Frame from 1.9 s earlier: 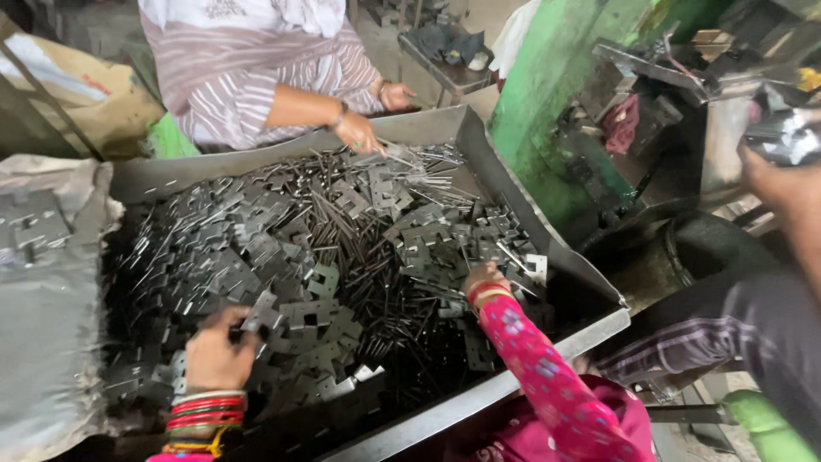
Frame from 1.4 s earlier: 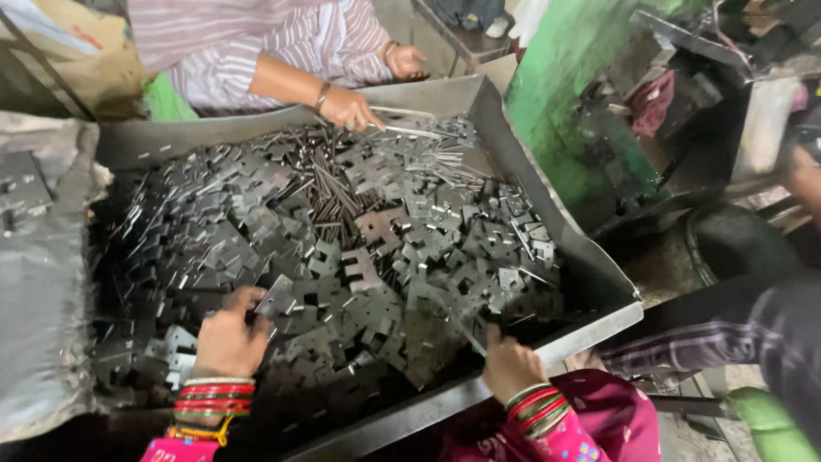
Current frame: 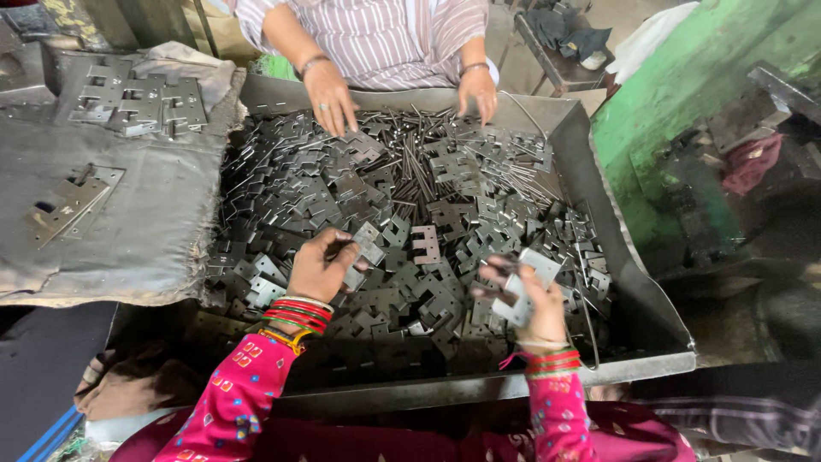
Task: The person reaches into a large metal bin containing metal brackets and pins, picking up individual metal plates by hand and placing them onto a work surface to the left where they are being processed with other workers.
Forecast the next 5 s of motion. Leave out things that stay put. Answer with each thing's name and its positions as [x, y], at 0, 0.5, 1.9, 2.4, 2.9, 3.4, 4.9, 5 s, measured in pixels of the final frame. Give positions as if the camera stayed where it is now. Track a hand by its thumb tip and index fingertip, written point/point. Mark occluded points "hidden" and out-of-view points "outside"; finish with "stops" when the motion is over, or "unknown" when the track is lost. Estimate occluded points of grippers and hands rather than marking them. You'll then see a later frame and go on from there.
steel hinge plate: [363, 250] [371, 253] [262, 213] [108, 224] stops
steel hinge plate: [526, 287] [435, 280] hidden hidden hidden hidden hidden hidden
steel hinge plate: hidden hidden hidden hidden [502, 284] [351, 241] [46, 228] [46, 228]
left hand: [354, 248]/[355, 247] [361, 254]/[361, 252] [260, 232]/[266, 207] [225, 220]/[206, 207] [388, 298]/[386, 287] [353, 244]/[348, 222] [331, 227]/[336, 202] [391, 281]/[388, 276]
right hand: [489, 286]/[484, 281] [423, 323]/[424, 297] [426, 314]/[442, 286] [434, 312]/[442, 306] [531, 268]/[491, 258] [438, 273]/[443, 258] [443, 317]/[456, 297] [458, 307]/[467, 299]

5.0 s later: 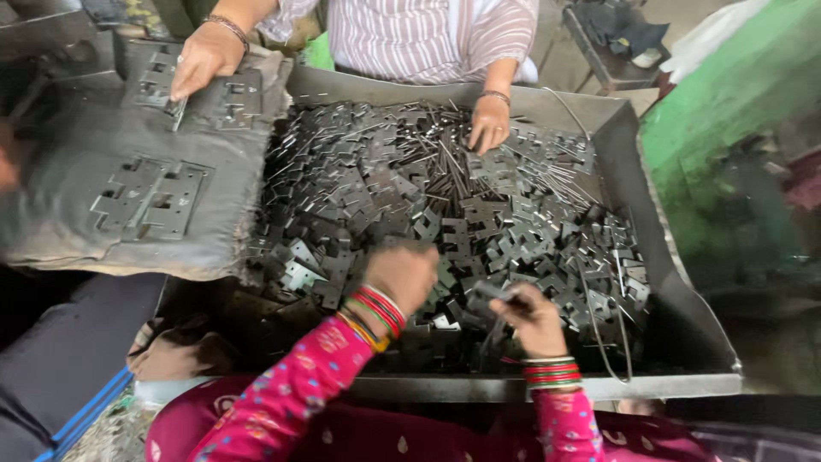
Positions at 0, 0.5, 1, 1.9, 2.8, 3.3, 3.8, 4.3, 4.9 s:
steel hinge plate: [495, 295] [523, 283] [488, 272] [417, 251] [460, 281] [435, 242] [410, 226] [122, 139] hidden
steel hinge plate: hidden hidden hidden hidden hidden hidden [493, 304] [486, 320] [529, 311]
left hand: [431, 273]/[427, 268] [439, 295]/[441, 286] [426, 290]/[427, 276] [416, 245]/[412, 234] [471, 301]/[451, 279] [423, 269]/[422, 241] [392, 254]/[397, 228] [103, 163]/[95, 157] [421, 266]/[417, 253]
right hand: [495, 305]/[504, 298] [502, 277]/[500, 277] [474, 267]/[478, 264] [457, 273]/[455, 262] [483, 277]/[465, 280] [477, 304]/[479, 285] [518, 286]/[520, 285] [520, 296]/[515, 295] [556, 295]/[534, 285]

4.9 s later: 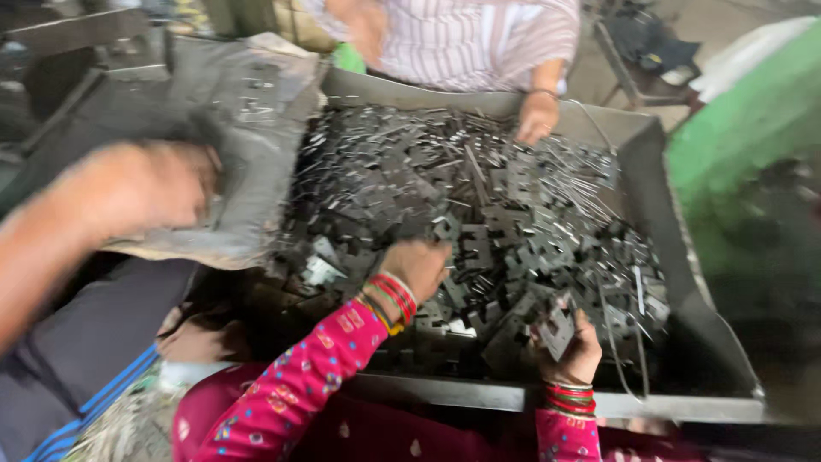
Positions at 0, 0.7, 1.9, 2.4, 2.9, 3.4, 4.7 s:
steel hinge plate: [555, 327] [542, 301] [493, 317] [465, 249] [145, 145] hidden hidden
steel hinge plate: hidden hidden hidden hidden [544, 298] [544, 322] [547, 313]
left hand: [445, 272]/[442, 258] [460, 306]/[467, 297] [491, 323]/[477, 291] [447, 272]/[450, 246] [402, 242]/[414, 217] [271, 158]/[250, 139] [457, 316]/[469, 294]
right hand: [580, 314]/[558, 302] [501, 286]/[510, 273] [513, 305]/[493, 297] [542, 315]/[553, 301] [564, 312]/[571, 312] [572, 328]/[581, 319] [549, 301]/[542, 294]

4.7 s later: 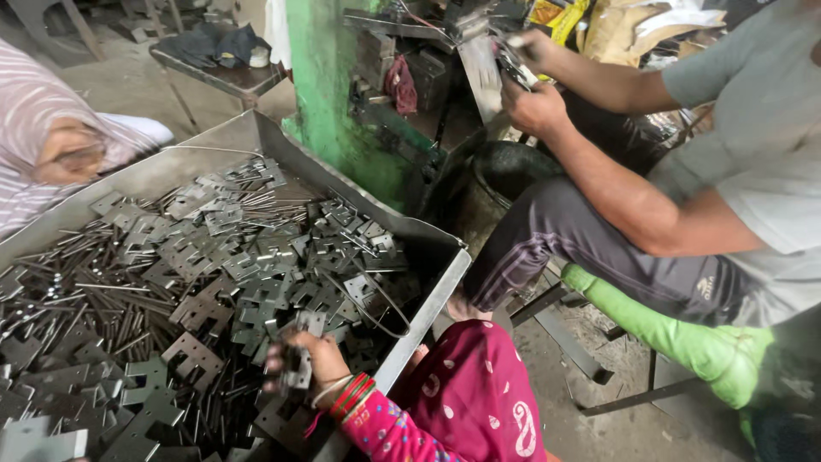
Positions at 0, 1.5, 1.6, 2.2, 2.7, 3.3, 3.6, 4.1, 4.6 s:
steel hinge plate: [301, 349] outside outside outside hidden hidden hidden hidden hidden
steel hinge plate: hidden hidden hidden [365, 314] [270, 389] [185, 405] [162, 409] [261, 411] [192, 393]
left hand: [234, 444]/[226, 411] outside outside outside/[230, 447] [245, 451]/[226, 448] [167, 437]/[147, 419] [126, 439]/[113, 423] [252, 446]/[210, 422] [165, 460]/[135, 427]
right hand: [286, 345]/[278, 343] [336, 340]/[334, 319] [336, 339]/[334, 317] [357, 306]/[336, 308] [258, 378]/[260, 364] [257, 386]/[252, 373] [275, 349]/[274, 339] [248, 408]/[235, 410] [281, 419]/[275, 400]

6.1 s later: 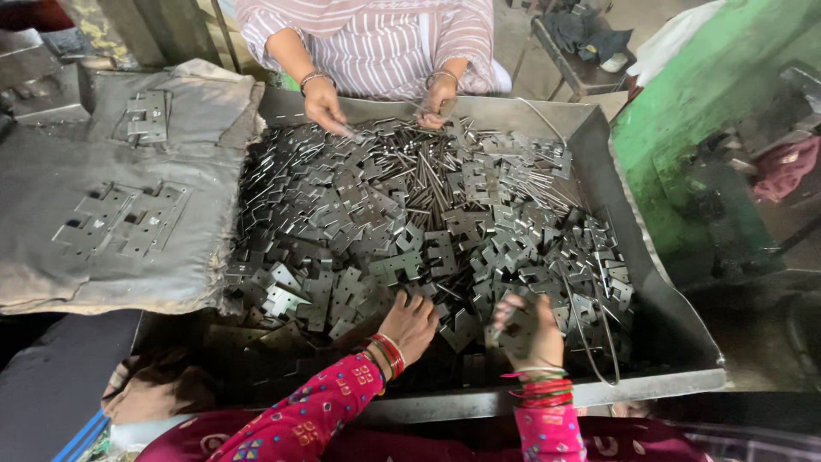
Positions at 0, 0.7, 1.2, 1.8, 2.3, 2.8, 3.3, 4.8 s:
steel hinge plate: [516, 329] [440, 276] [434, 292] [325, 204] [41, 205] [81, 222] [81, 222] hidden
steel hinge plate: hidden hidden hidden hidden hidden [555, 332] [444, 278] [195, 180]
left hand: [428, 328]/[430, 314] [417, 249]/[427, 255] [438, 314]/[431, 296] [304, 239]/[308, 212] [51, 205]/[6, 188] [407, 313]/[403, 312] [391, 307]/[393, 304] [192, 217]/[188, 198]
right hand: [537, 294]/[511, 299] [516, 274]/[515, 274] [469, 304]/[453, 303] [476, 336]/[510, 317] [482, 338]/[515, 318] [574, 317]/[546, 304] [449, 291]/[452, 278] [441, 342]/[455, 321]

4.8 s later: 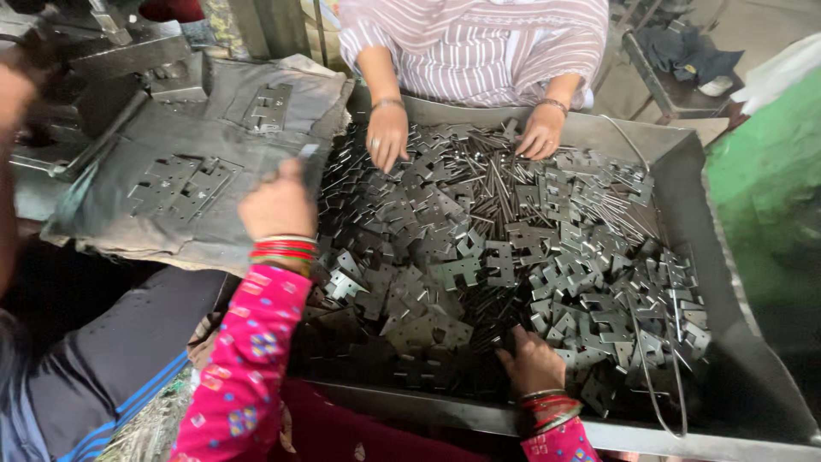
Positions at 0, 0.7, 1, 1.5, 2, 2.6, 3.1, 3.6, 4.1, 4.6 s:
steel hinge plate: [303, 160] [261, 190] [261, 190] [261, 190] [261, 190] hidden hidden hidden hidden hidden
steel hinge plate: hidden [582, 332] [646, 334] [445, 250] [473, 253] [471, 256] [229, 171] [246, 195] stops
steel hinge plate: hidden hidden hidden hidden hidden hidden hidden [592, 326] [504, 322] [480, 271]
left hand: [293, 193]/[293, 176] [470, 320]/[469, 311] [476, 325]/[473, 313] [450, 258]/[452, 236] [454, 264]/[461, 238] [452, 274]/[453, 254] [281, 177]/[256, 152] [468, 346]/[464, 333] [481, 343]/[479, 328] [483, 281]/[478, 265]
right hand: [498, 350]/[514, 332] [574, 325]/[575, 318] [663, 352]/[666, 340] [508, 341]/[502, 325] [547, 320]/[545, 316] [502, 328]/[507, 309] [518, 349]/[523, 330] [623, 324]/[614, 312] [506, 320]/[521, 320] [515, 310]/[533, 313]

